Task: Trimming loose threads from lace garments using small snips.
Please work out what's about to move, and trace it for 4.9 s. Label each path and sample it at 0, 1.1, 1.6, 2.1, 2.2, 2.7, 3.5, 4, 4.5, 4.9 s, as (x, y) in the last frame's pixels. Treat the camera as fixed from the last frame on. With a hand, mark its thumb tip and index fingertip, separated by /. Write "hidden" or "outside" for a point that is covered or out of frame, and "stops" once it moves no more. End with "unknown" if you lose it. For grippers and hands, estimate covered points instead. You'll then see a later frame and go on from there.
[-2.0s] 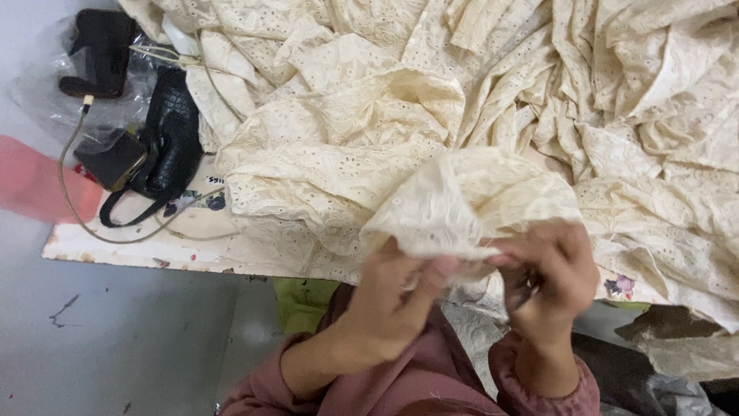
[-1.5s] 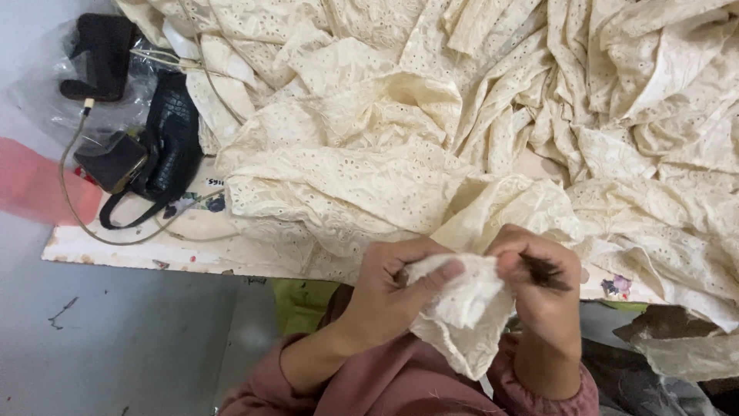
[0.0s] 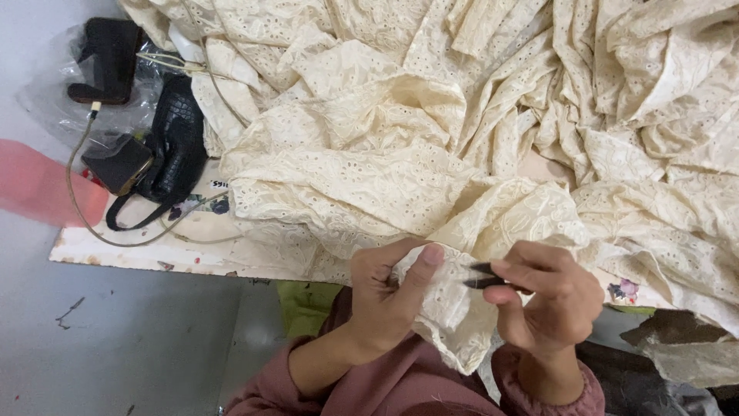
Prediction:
small black thread snips: (494, 276) (609, 259) (581, 250) (552, 282) (555, 284) (568, 244) (504, 263) (511, 286) (517, 277) (598, 259)
cream eyelet lace garment: (410, 220) (415, 221) (415, 218) (411, 215) (407, 214) (411, 208) (402, 207) (403, 209) (407, 205) (413, 221)
left hand: (436, 247)/(435, 281) (391, 204)/(394, 199) (396, 220)/(415, 226) (367, 203)/(387, 195) (353, 209)/(375, 189) (439, 247)/(390, 189) (440, 249)/(423, 210) (444, 252)/(413, 203) (436, 238)/(458, 232) (397, 226)/(397, 222)
right hand: (494, 285)/(510, 267) (559, 242)/(558, 270) (553, 257)/(568, 236) (575, 255)/(568, 264) (586, 252)/(569, 223) (525, 241)/(542, 273) (487, 272)/(510, 252) (499, 292)/(527, 274) (509, 230)/(498, 229) (553, 259)/(540, 270)

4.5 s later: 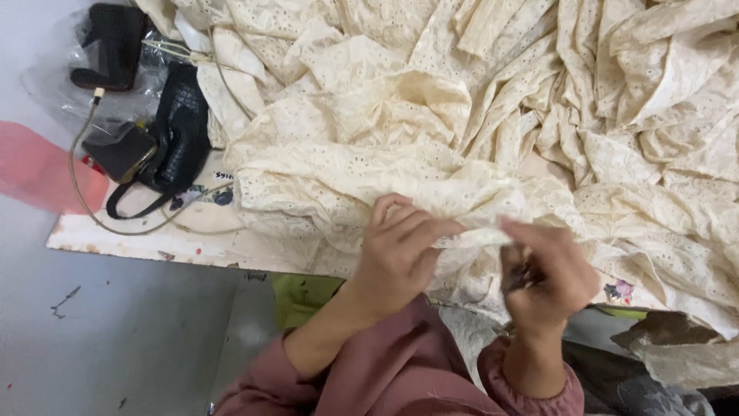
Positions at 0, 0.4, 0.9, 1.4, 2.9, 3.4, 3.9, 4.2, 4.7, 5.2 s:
small black thread snips: (520, 275) (600, 257) (614, 304) (597, 266) hidden hidden (507, 243) (522, 265) (587, 283) (504, 275)
cream eyelet lace garment: (413, 203) (420, 219) (423, 228) (414, 220) (429, 216) (433, 202) (406, 212) stops
left hand: (442, 235)/(464, 230) (404, 223)/(404, 219) (356, 259)/(349, 278) (381, 240)/(363, 216) (417, 231)/(395, 151) (341, 177)/(341, 214) (381, 231)/(370, 188) (454, 277)/(444, 264) (453, 270)/(425, 262) (451, 273)/(428, 265)
right hand: (512, 230)/(502, 228) (557, 257)/(543, 268) (585, 323)/(576, 326) (556, 269)/(555, 260) (691, 244)/(678, 221) (630, 99)/(648, 67) (458, 239)/(455, 242) (482, 255)/(472, 261) (520, 272)/(530, 278) (480, 294)/(494, 252)

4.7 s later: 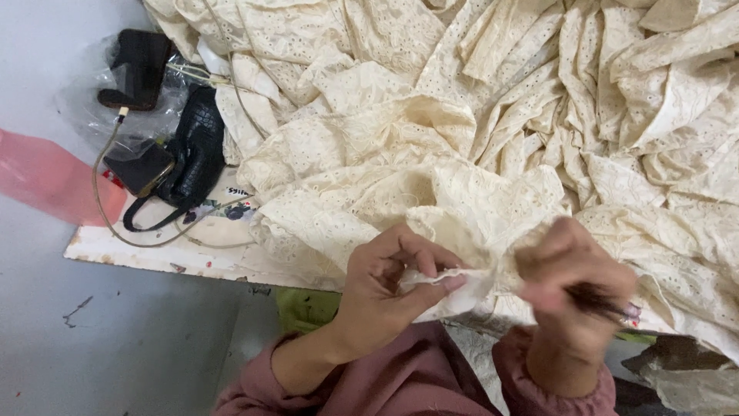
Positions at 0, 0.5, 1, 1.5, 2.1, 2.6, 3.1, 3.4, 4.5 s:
small black thread snips: (591, 300) (510, 290) (538, 312) (508, 295) (591, 292) (542, 310) (504, 286) (488, 276) (493, 294)
left hand: (460, 284)/(433, 276) (459, 287)/(436, 278) (455, 294)/(428, 284) (461, 293)/(434, 286) (396, 284)/(392, 262) (399, 248)/(396, 242) (449, 330)/(460, 321) (367, 254)/(391, 230) (414, 298)/(437, 262)
right hand: (526, 288)/(535, 294) (486, 308)/(500, 267) (514, 323)/(545, 283) (503, 294)/(523, 294) (546, 284)/(536, 277) (521, 265)/(532, 266) (525, 247)/(508, 256) (462, 247)/(471, 241) (480, 291)/(497, 289)

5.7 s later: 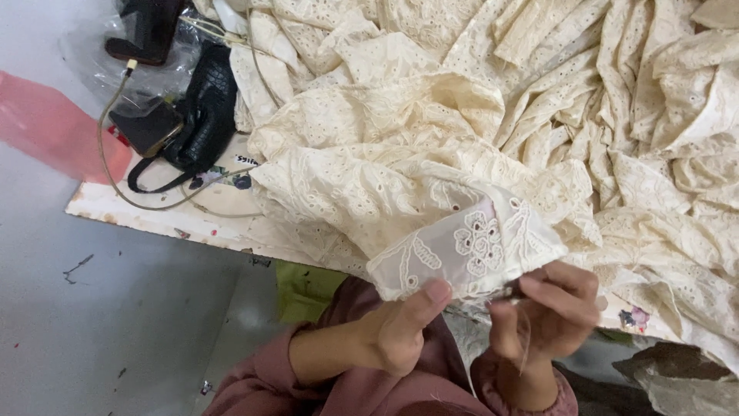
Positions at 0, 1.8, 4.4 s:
small black thread snips: (514, 294) (535, 378) (562, 305)
left hand: (435, 314)/(442, 289) (445, 298)/(458, 319) (416, 285)/(454, 292)
right hand: (500, 298)/(530, 297) (512, 353)/(533, 355) (529, 292)/(584, 302)

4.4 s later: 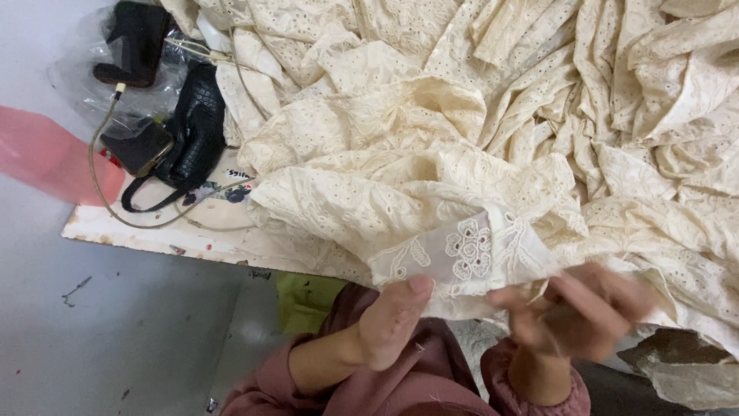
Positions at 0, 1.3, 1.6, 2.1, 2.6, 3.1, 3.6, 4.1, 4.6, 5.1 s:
small black thread snips: (543, 298) (554, 246) (509, 237) (556, 253) (596, 227) (534, 252) (511, 298) (539, 287) (506, 243) outside
cream eyelet lace garment: (421, 217) (423, 207) (428, 207) (426, 209) (424, 213) (423, 218) (422, 214) (419, 207) (403, 211) (433, 208)
left hand: (406, 288)/(443, 292) (460, 234)/(448, 229) (472, 241)/(459, 241) (480, 257)/(473, 250) (380, 205)/(382, 207) (397, 220)/(404, 225) (354, 203)/(370, 206) (352, 204)/(392, 241) (384, 215)/(326, 148) (352, 173)/(337, 162)
right hand: (511, 288)/(561, 295) (542, 254)/(551, 224) (500, 247)/(516, 232) (536, 245)/(522, 248) (558, 212)/(553, 222) (570, 219)/(542, 231) (551, 247)/(544, 273) (570, 252)/(546, 247) (483, 236)/(524, 199) (704, 231)/(725, 230)

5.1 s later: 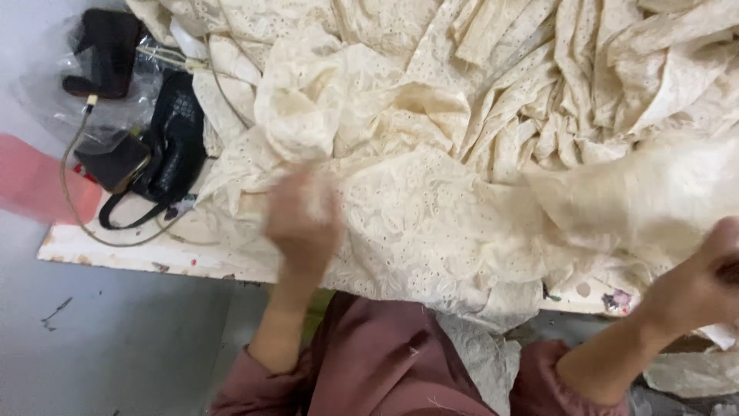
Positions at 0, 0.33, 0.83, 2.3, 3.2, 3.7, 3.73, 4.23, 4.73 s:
small black thread snips: (727, 273) (529, 205) (718, 211) (600, 311) (613, 351) (580, 311) (563, 311) (545, 293) (580, 348)
cream eyelet lace garment: (421, 214) (425, 208) (466, 130) (473, 176) (452, 175) (420, 170) (421, 172) (416, 175) (415, 182)
left hand: (338, 181)/(322, 170) (340, 161)/(346, 150) (271, 113)/(276, 72) (540, 254)/(475, 296) (452, 184)/(472, 202) (388, 248)/(398, 231) (395, 253)/(400, 233) (416, 274)/(404, 261) (404, 275)/(405, 274)
right hand: (689, 228)/(709, 226) (512, 207)/(519, 178) (708, 162)/(692, 149) (589, 338)/(625, 301) (623, 332)/(599, 309) (546, 288)/(563, 267) (513, 297)/(550, 267) (505, 278)/(510, 241) (536, 352)/(526, 347)

